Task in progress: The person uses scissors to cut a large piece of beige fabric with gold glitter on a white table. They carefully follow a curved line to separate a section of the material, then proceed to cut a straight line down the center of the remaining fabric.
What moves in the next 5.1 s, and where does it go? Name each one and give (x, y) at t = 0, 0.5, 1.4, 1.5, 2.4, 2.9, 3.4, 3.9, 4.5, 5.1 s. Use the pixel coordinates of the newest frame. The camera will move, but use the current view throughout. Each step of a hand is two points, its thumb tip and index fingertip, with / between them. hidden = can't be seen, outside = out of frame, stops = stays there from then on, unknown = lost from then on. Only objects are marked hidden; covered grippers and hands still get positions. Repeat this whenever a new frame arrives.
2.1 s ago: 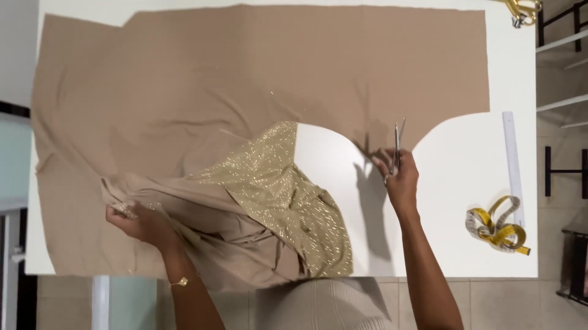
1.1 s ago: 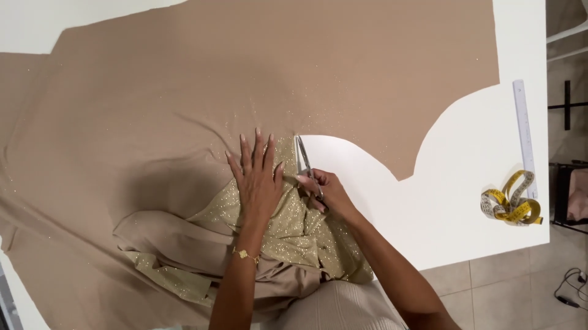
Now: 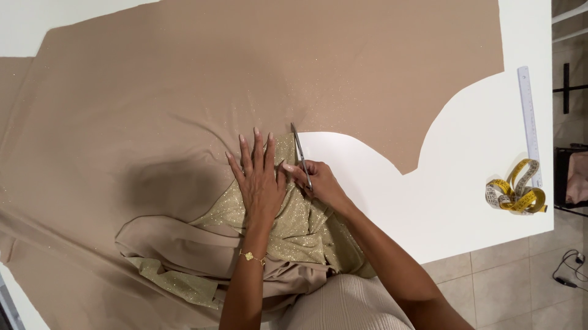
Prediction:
silver scissors: (301, 159) (301, 157) (375, 220) (406, 249) outside outside outside outside outside outside
large gold-handled shears: outside outside outside outside outside outside outside outside outside (501, 123)
left hand: (284, 163)/(271, 136) (283, 165)/(273, 135) (288, 169)/(277, 142) (289, 171)/(276, 142) (577, 233)/(584, 227) outside outside outside outside (506, 116)/(504, 139)
right hand: (286, 169)/(292, 182) (287, 167)/(292, 182) (354, 227)/(358, 238) (387, 247)/(388, 262) outside outside outside outside outside outside

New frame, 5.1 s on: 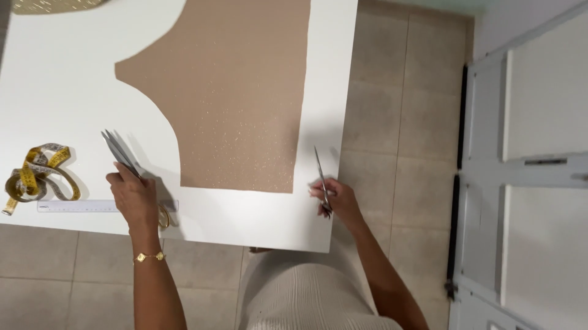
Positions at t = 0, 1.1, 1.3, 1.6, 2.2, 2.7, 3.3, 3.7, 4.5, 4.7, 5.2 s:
silver scissors: (323, 183) (328, 161) (320, 161) (309, 143) (307, 142) (308, 143) (304, 140) (303, 139) (300, 136) (297, 133) (295, 129)
left hand: (142, 185)/(115, 163) (306, 162)/(297, 147) (307, 162)/(295, 146) (306, 161)/(296, 145) (306, 155)/(298, 137) (305, 158)/(303, 139) (305, 161)/(302, 141) stops
right hand: (310, 193)/(315, 188) (323, 176)/(322, 165) (313, 172)/(315, 168) (304, 155)/(306, 151) (299, 153)/(306, 154) (298, 154)/(306, 156) (294, 151)/(305, 153) (294, 148)/(305, 152) (290, 147)/(300, 149) (286, 143)/(295, 146) (284, 139)/(293, 141)

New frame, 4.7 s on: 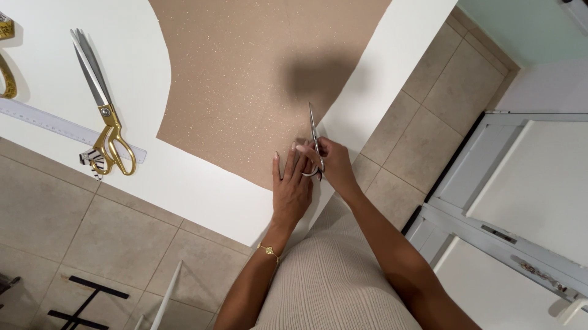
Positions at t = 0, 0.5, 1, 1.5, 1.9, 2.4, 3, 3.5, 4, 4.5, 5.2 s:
silver scissors: (316, 141) (315, 134) (314, 125) (314, 118) (313, 113) (311, 104) (312, 98) (308, 90) (306, 84) (304, 76) (300, 62)
right hand: (299, 148)/(307, 153) (298, 140)/(306, 145) (298, 132)/(306, 137) (296, 126)/(305, 131) (299, 119)/(307, 124) (295, 111)/(305, 117) (294, 108)/(304, 113) (292, 96)/(302, 102) (288, 89)/(297, 96) (286, 80)/(295, 88) (281, 65)/(291, 77)

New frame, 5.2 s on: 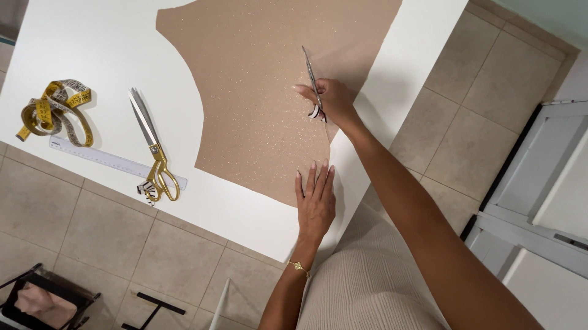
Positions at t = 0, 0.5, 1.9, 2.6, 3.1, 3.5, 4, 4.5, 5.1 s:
silver scissors: (314, 84) (312, 77) (306, 58) (302, 51) (304, 48) (303, 50) (298, 44) (297, 25) (295, 16)
left hand: (329, 190)/(334, 168) (330, 190)/(334, 170) (330, 190)/(334, 170) (329, 190)/(334, 170) (332, 183)/(337, 163) (351, 152)/(343, 131) (346, 156)/(339, 133) (347, 151)/(339, 130) (347, 151)/(340, 130)
right hand: (296, 90)/(308, 99) (296, 84)/(308, 95) (287, 61)/(298, 74) (281, 49)/(293, 65) (283, 48)/(293, 61) (283, 48)/(293, 62) (279, 46)/(292, 59) (274, 28)/(295, 43) (272, 15)/(290, 35)

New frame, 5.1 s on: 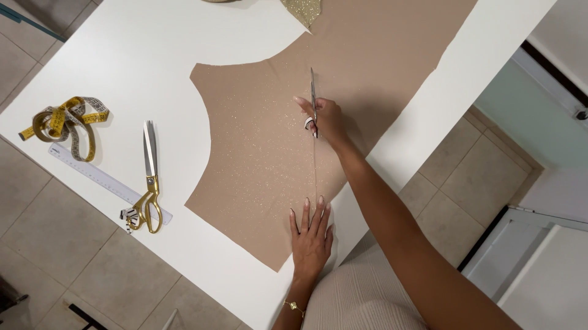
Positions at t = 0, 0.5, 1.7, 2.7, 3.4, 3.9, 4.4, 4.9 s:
silver scissors: (313, 103) (313, 97) (312, 85) (313, 70) (313, 66) (314, 63) (335, 109) (344, 150)
left hand: (331, 225)/(329, 205) (331, 225)/(329, 205) (331, 225)/(329, 206) (331, 226)/(329, 206) (330, 226)/(329, 206) (332, 224)/(329, 204) (323, 253)/(331, 243) (302, 268)/(293, 251)
right hand: (294, 98)/(306, 115) (293, 91)/(303, 108) (293, 78)/(303, 95) (294, 59)/(303, 80) (294, 58)/(305, 76) (294, 55)/(307, 73) (320, 120)/(327, 117) (332, 168)/(343, 148)

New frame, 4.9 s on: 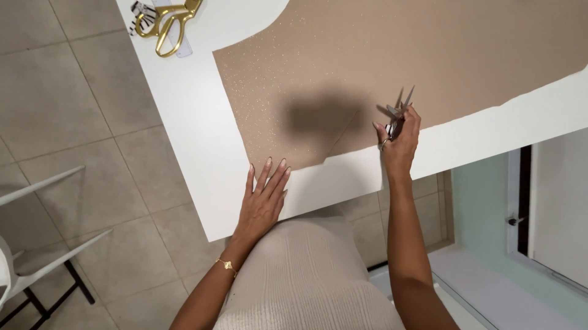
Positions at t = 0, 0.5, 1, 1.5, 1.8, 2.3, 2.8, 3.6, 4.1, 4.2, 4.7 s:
silver scissors: (400, 114) (355, 193) (326, 190) (324, 186) (328, 183) (328, 187) (328, 178) (323, 167) (321, 161) (321, 160) (317, 153)
left hand: (286, 191)/(292, 170) (302, 189)/(309, 170) (307, 187)/(315, 167) (310, 189)/(314, 168) (310, 188)/(315, 167) (311, 186)/(316, 164) (311, 187)/(315, 166) stops
right hand: (375, 122)/(400, 111) (344, 215)/(343, 190) (316, 204)/(316, 196) (313, 198)/(315, 194) (317, 198)/(320, 193) (317, 196)/(322, 194) (317, 193)/(322, 191) (313, 184)/(318, 183) (309, 177)/(315, 176) (308, 177)/(315, 175) (304, 170)/(310, 168)

